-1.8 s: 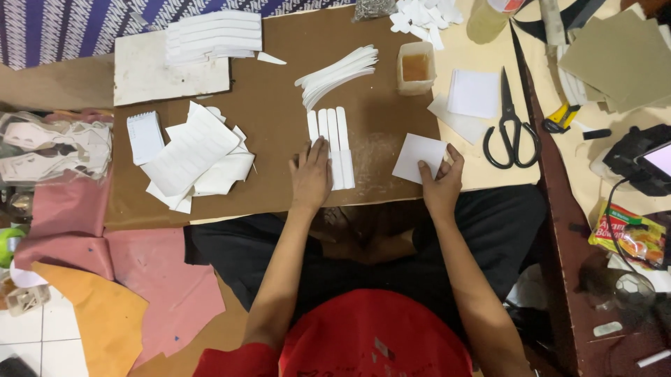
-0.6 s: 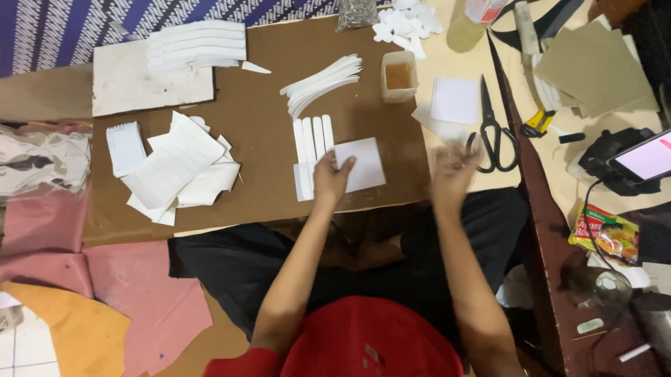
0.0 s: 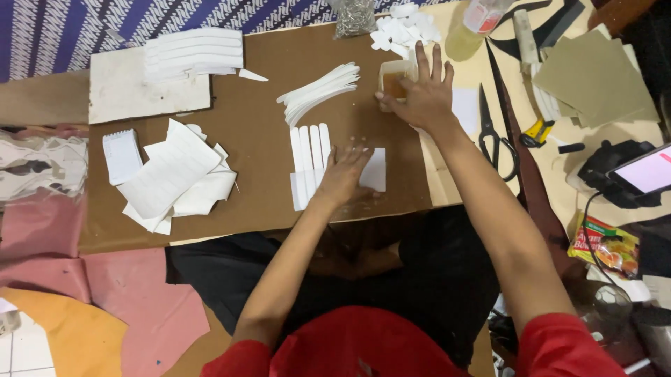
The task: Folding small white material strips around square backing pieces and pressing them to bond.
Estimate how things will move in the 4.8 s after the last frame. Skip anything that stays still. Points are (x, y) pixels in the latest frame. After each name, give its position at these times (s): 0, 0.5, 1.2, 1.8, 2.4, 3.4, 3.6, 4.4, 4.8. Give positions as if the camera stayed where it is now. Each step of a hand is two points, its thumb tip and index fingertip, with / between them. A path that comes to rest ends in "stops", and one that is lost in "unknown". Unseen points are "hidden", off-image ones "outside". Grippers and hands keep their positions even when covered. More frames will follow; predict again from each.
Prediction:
left hand: (375, 196)/(371, 147) (380, 188)/(372, 145) (375, 158)/(372, 145) (386, 183)/(377, 153) (386, 181)/(372, 152) (378, 181)/(369, 153) (373, 185)/(369, 153) stops
right hand: (379, 95)/(400, 79) (397, 85)/(405, 87) (404, 89)/(412, 93) (396, 142)/(392, 145) (396, 166)/(386, 152) (401, 166)/(385, 159) (401, 170)/(386, 162) (396, 194)/(387, 179) (389, 162)/(384, 148)

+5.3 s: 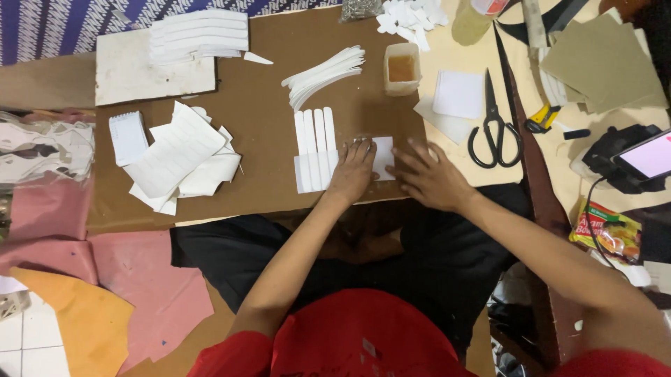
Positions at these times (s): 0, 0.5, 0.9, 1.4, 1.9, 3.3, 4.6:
left hand: (375, 177)/(373, 145) (375, 176)/(373, 145) (375, 178)/(372, 146) (375, 175)/(369, 145) (377, 176)/(370, 143) (343, 167)/(345, 156) (343, 167)/(345, 156)
right hand: (398, 186)/(393, 171) (396, 153)/(392, 139) (398, 186)/(397, 172) (404, 92)/(413, 66) (392, 69)/(405, 68) (372, 152)/(359, 144) (377, 165)/(365, 150)

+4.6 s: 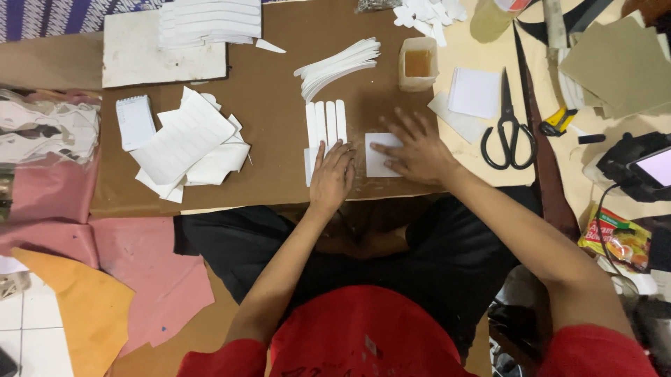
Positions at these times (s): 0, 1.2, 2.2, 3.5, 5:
right hand: (385, 162)/(374, 146) (394, 128)/(394, 119) (422, 85)/(425, 83) (389, 153)/(379, 137) (371, 197)/(374, 167)

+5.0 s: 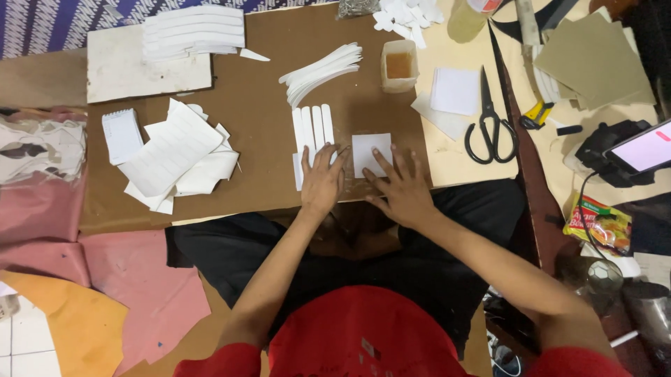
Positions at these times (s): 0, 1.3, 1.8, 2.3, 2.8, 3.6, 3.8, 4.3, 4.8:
white square backing piece: (372, 155) (372, 155) (372, 155) (372, 155) (377, 144) (414, 141) (423, 133) (433, 124) (365, 143)
set of four white strips joined on a backing: (313, 145) (313, 145) (313, 145) (313, 145) (313, 145) (317, 148) (330, 146) (350, 158) (345, 162)
left hand: (339, 167)/(348, 151) (340, 168)/(349, 151) (344, 168)/(345, 161) (360, 169)/(355, 172) (371, 158)/(368, 163) (310, 162)/(301, 167) (323, 151)/(312, 150) (345, 178)/(340, 177) (321, 154)/(324, 154)
right hand: (364, 197)/(365, 168) (368, 198)/(374, 173) (386, 190)/(396, 187) (394, 173)/(395, 162) (390, 163)/(391, 146) (435, 154)/(453, 140) (440, 152)/(460, 137) (450, 147)/(476, 129) (383, 151)/(405, 119)

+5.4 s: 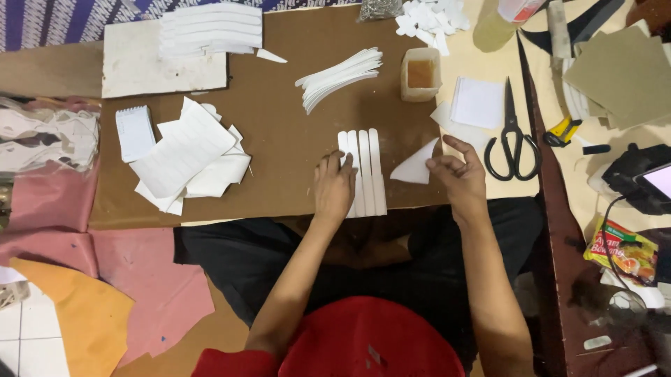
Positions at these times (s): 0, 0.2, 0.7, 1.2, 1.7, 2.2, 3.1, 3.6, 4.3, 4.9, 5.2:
white square backing piece: (415, 165) (410, 164) (410, 165) (409, 165) (410, 166) (389, 161) (362, 161) (358, 151) (358, 148) (361, 148) (362, 143)
left hand: (355, 170)/(352, 157) (358, 170)/(358, 155) (352, 174)/(361, 154) (352, 173)/(363, 152) (357, 173)/(367, 151) (333, 154)/(346, 156) (343, 164)/(337, 165) (337, 154)/(335, 157) (338, 153)/(337, 156) (344, 155)/(351, 147) (370, 171)/(374, 141)
right hand: (427, 163)/(445, 138) (426, 165)/(442, 139) (425, 164)/(441, 140) (425, 165)/(440, 139) (424, 165)/(441, 139) (407, 155)/(419, 129) (382, 156)/(402, 137) (378, 149)/(399, 129) (378, 146)/(398, 128) (375, 147)/(380, 127) (382, 145)/(379, 123)

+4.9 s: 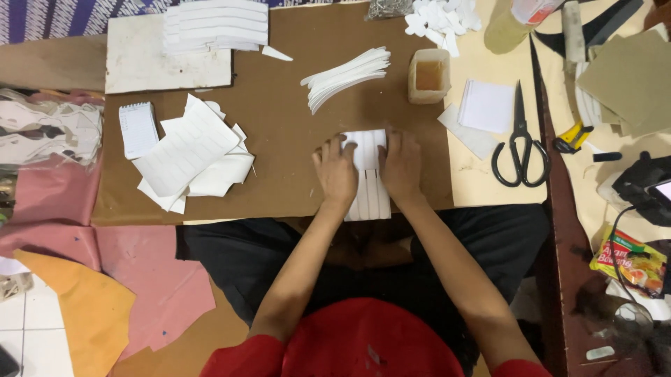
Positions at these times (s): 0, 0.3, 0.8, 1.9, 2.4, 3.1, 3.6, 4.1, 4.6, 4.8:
white square backing piece: (366, 149) (367, 144) (367, 144) (369, 146) (378, 122) (356, 126) (356, 126) (354, 121) (347, 111) (314, 114)
set of four white strips joined on a backing: (367, 176) (367, 176) (367, 176) (370, 171) (375, 147) (363, 150) (358, 150) (357, 143) (352, 138) (338, 131)
left hand: (348, 154)/(355, 147) (375, 171)/(380, 141) (361, 157)/(360, 128) (364, 144)/(357, 127) (370, 115)/(369, 107) (361, 164)/(363, 150) (385, 133)/(371, 110) (348, 124)/(333, 123) (331, 121)/(327, 119) (305, 131)/(323, 121)
right hand: (380, 148)/(386, 127) (387, 146)/(385, 123) (346, 166)/(357, 128) (446, 143)/(475, 129) (442, 142)/(469, 127) (435, 144)/(461, 127) (433, 149)/(459, 131) (409, 157)/(420, 154) (412, 158)/(425, 149) (413, 158)/(432, 142)

